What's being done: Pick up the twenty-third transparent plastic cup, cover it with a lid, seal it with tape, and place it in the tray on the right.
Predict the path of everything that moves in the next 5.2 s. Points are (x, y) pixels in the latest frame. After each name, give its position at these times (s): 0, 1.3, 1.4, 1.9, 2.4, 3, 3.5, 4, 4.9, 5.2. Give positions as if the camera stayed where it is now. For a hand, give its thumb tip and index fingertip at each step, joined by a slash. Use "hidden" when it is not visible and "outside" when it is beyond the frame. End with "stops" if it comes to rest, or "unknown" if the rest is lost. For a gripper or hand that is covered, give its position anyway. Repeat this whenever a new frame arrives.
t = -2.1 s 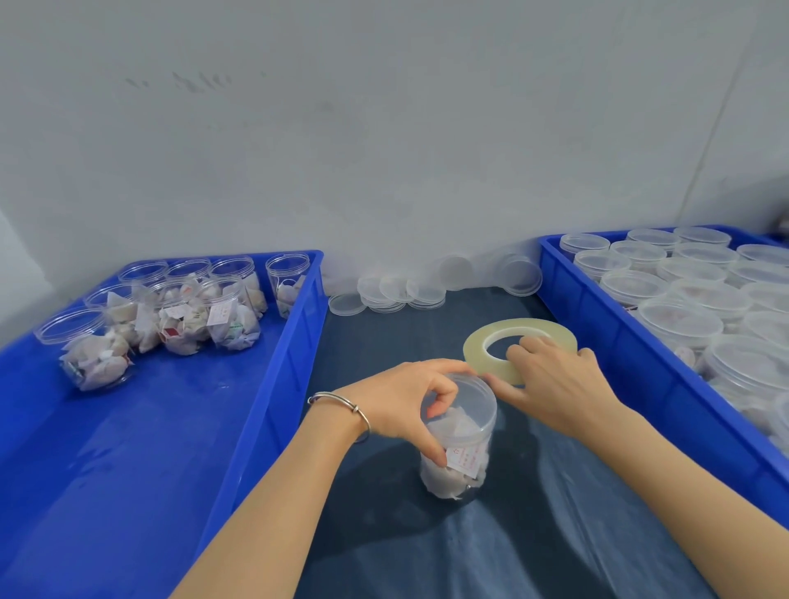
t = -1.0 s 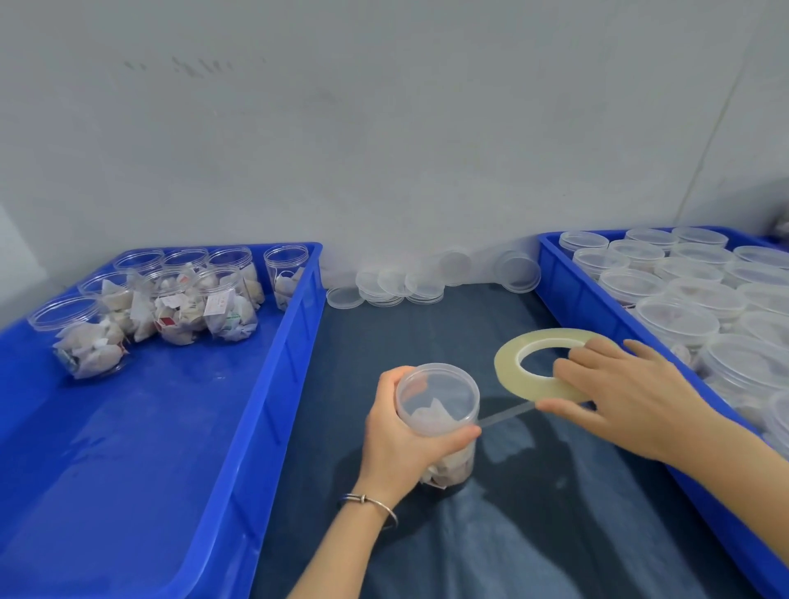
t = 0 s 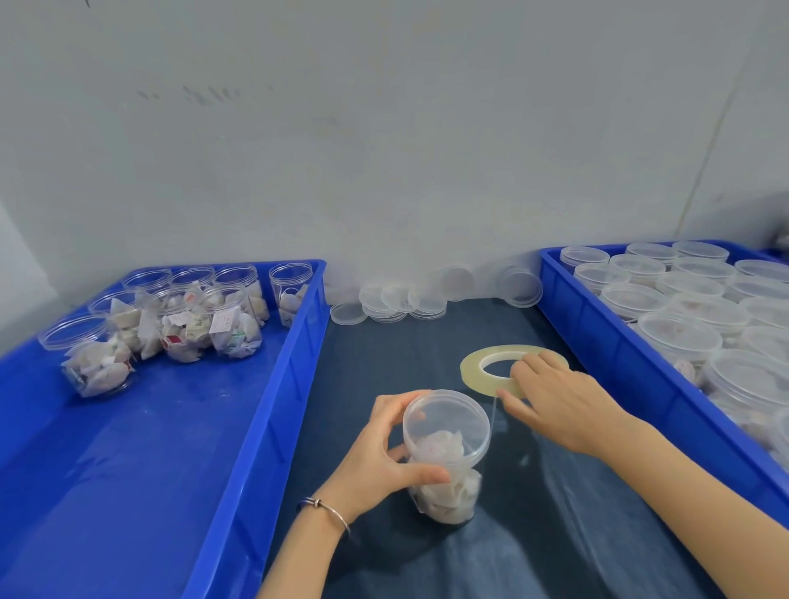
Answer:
lidded clear plastic cup of sachets: (446, 457) (445, 444) (442, 448) (426, 402) (439, 423) (455, 447) (445, 402) (445, 415) (711, 258) (708, 286)
roll of yellowish clear tape: (514, 369) (525, 378) (518, 380) (512, 373) (518, 380) (550, 406) (543, 405) (516, 407) (511, 419) (511, 419)
left hand: (451, 483)/(433, 402) (474, 442)/(444, 378) (462, 435)/(444, 386) (483, 406)/(474, 391) (485, 419)/(477, 414) (481, 385)/(479, 385) (442, 348)/(440, 350) (455, 377)/(459, 377) (698, 370)/(671, 322) unknown
right hand: (497, 384)/(520, 389) (504, 410)/(507, 401) (494, 408)/(504, 403) (492, 398)/(501, 395) (492, 397)/(509, 407) (504, 390)/(517, 416) (531, 411)/(543, 441) (490, 420)/(507, 432) (650, 290)/(718, 270) (652, 316)/(722, 299)

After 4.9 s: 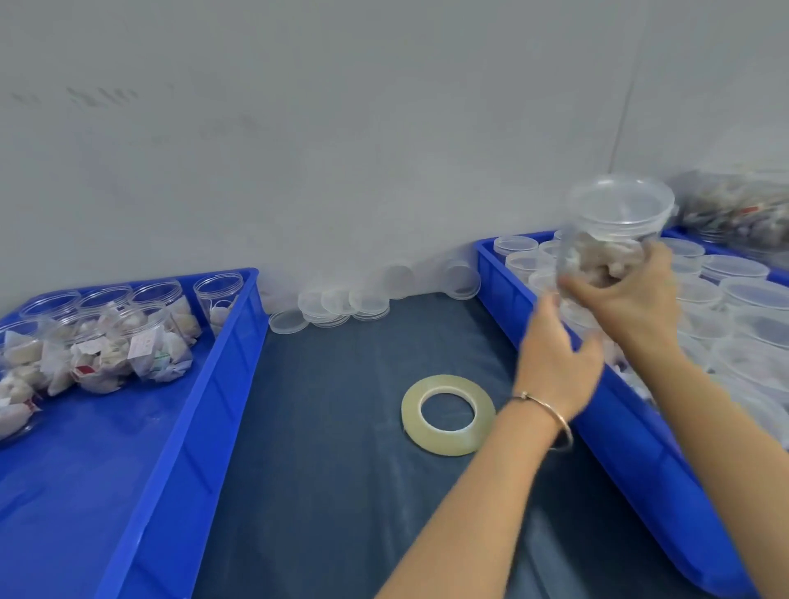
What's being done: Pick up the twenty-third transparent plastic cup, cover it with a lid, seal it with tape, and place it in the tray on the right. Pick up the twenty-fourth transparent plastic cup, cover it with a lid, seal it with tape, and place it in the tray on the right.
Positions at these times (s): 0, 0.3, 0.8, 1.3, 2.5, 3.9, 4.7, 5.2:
lidded clear plastic cup of sachets: (613, 241) (616, 267) (611, 267) (583, 271) stops
clear plastic cup of sachets: (155, 345) (155, 345) (155, 345) (155, 345) (155, 345) (376, 423) (385, 416) (385, 415)
right hand: (561, 276)/(620, 252) (569, 299)/(629, 278) (563, 309)/(639, 272) (309, 350)/(307, 307) (158, 456)/(158, 371) (434, 397)/(425, 358) (442, 356)/(441, 337) (391, 341)/(386, 314)

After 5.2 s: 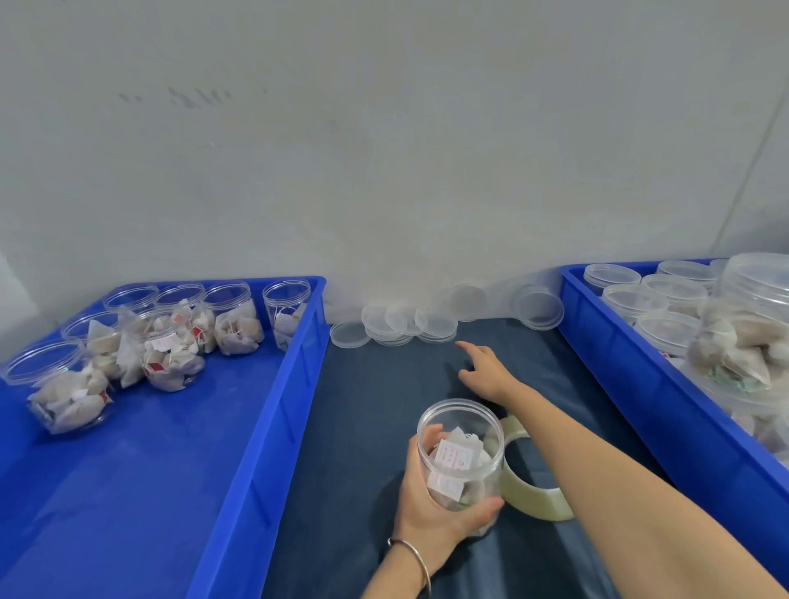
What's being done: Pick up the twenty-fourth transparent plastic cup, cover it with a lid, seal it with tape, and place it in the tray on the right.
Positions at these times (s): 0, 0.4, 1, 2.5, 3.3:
round clear plastic lid: (436, 322) (436, 322) (433, 322) (467, 441) (469, 442)
left hand: (499, 510)/(445, 431) (501, 522)/(453, 431) (501, 508)/(448, 433) (498, 506)/(456, 439) (508, 505)/(497, 473)
right hand: (461, 371)/(456, 339) (441, 361)/(439, 326) (438, 357)/(435, 319) (456, 471)/(470, 440) (419, 456)/(459, 430)

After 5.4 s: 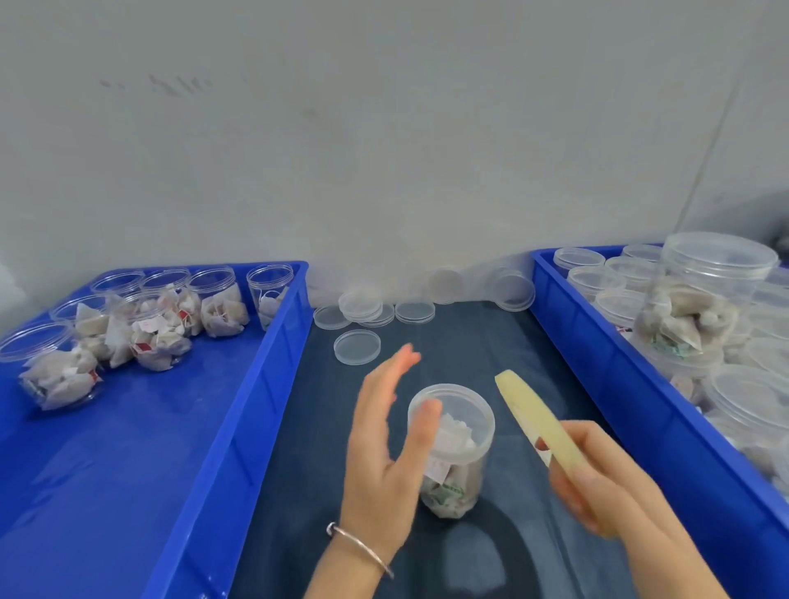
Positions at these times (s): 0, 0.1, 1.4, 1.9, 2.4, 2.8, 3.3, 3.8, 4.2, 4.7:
roll of yellowish clear tape: (549, 438) (533, 445) (606, 451) (584, 457) (579, 455) (554, 448) (539, 444) (532, 467) (566, 475) (558, 394)
clear plastic cup of sachets: (451, 453) (451, 453) (451, 453) (449, 461) (449, 460) (449, 456) (450, 453) (452, 454) (445, 454) (437, 467)
round clear plastic lid: (451, 421) (451, 421) (451, 421) (449, 422) (449, 423) (451, 419) (451, 416) (451, 417) (444, 419) (434, 430)
left hand: (451, 406)/(424, 347) (497, 409)/(476, 348) (491, 432)/(480, 445) (416, 472)/(418, 481) (418, 461)/(417, 472) (415, 450)/(413, 463) (408, 434)/(413, 398) (484, 469)/(475, 421) (470, 476)/(466, 421) (452, 497)/(456, 435)
right hand: (543, 460)/(524, 465) (544, 517)/(513, 484) (569, 462)/(589, 357) (510, 466)/(491, 424) (505, 442)/(486, 424) (512, 468)/(472, 418) (496, 469)/(474, 417) (521, 485)/(520, 445) (568, 480)/(617, 507) (521, 413)/(568, 431)

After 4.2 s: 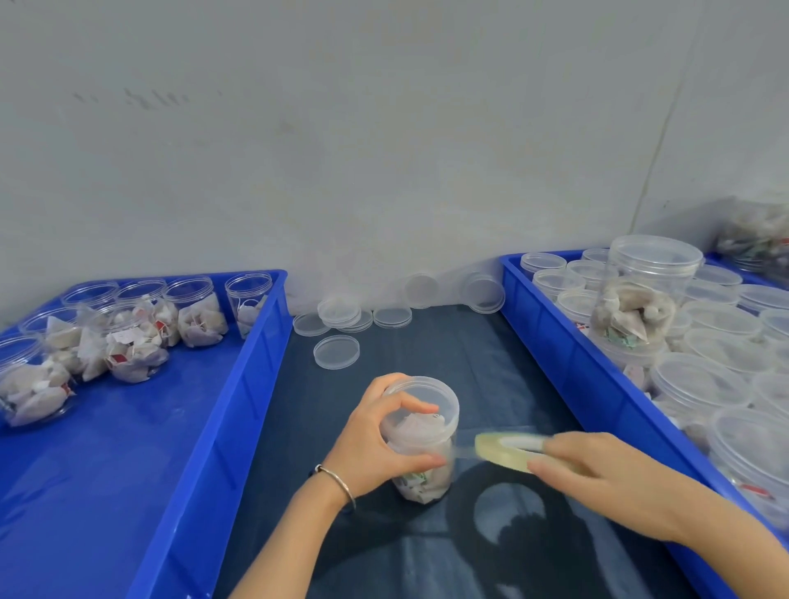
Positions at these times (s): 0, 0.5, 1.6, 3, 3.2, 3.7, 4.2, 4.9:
roll of yellowish clear tape: (528, 452) (522, 382) (493, 394) (472, 371) (463, 370) (456, 382) (459, 383) (484, 403)
clear plastic cup of sachets: (420, 442) (412, 455) (407, 464) (387, 467) (388, 466) (375, 441) (372, 429) (395, 444)
round clear plastic lid: (419, 410) (409, 421) (402, 422) (389, 430) (382, 418) (370, 412) (371, 409) (365, 377)
left hand: (444, 461)/(439, 410) (428, 482)/(430, 424) (462, 454)/(415, 379) (402, 453)/(423, 409) (423, 417)/(421, 406) (407, 414)/(404, 396) (427, 434)/(414, 415) (419, 394)/(420, 380)
right hand: (529, 456)/(574, 479) (489, 401)/(531, 416) (451, 447)/(490, 428) (450, 401)/(485, 396) (433, 396)/(470, 395) (431, 406)/(471, 415) (426, 405)/(467, 413) (430, 400)/(464, 422)

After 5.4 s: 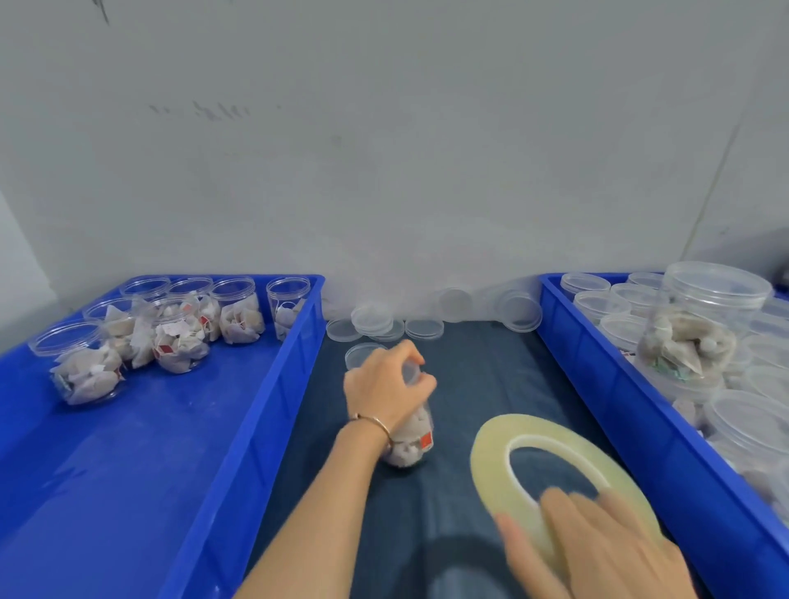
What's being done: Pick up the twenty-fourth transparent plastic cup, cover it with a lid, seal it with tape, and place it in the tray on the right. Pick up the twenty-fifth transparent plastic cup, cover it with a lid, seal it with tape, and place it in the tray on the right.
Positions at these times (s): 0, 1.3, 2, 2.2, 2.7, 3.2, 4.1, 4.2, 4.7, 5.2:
roll of yellowish clear tape: (561, 494) (499, 467) stops
clear plastic cup of sachets: (406, 416) outside outside (730, 394) stops
clear plastic cup of sachets: (178, 337) (178, 337) (178, 337) (178, 337) (178, 337) (178, 337) (179, 334) (195, 350) (358, 332) (425, 455)
round clear plastic lid: (399, 369) outside outside outside hidden hidden hidden hidden hidden hidden
right hand: (487, 480)/(541, 525) outside (766, 386)/outside (570, 357)/(602, 316) (204, 443)/(214, 369) (205, 453)/(211, 374) (209, 458)/(212, 379) (211, 456)/(212, 378) (324, 445)/(354, 397) (387, 501)/(436, 420)

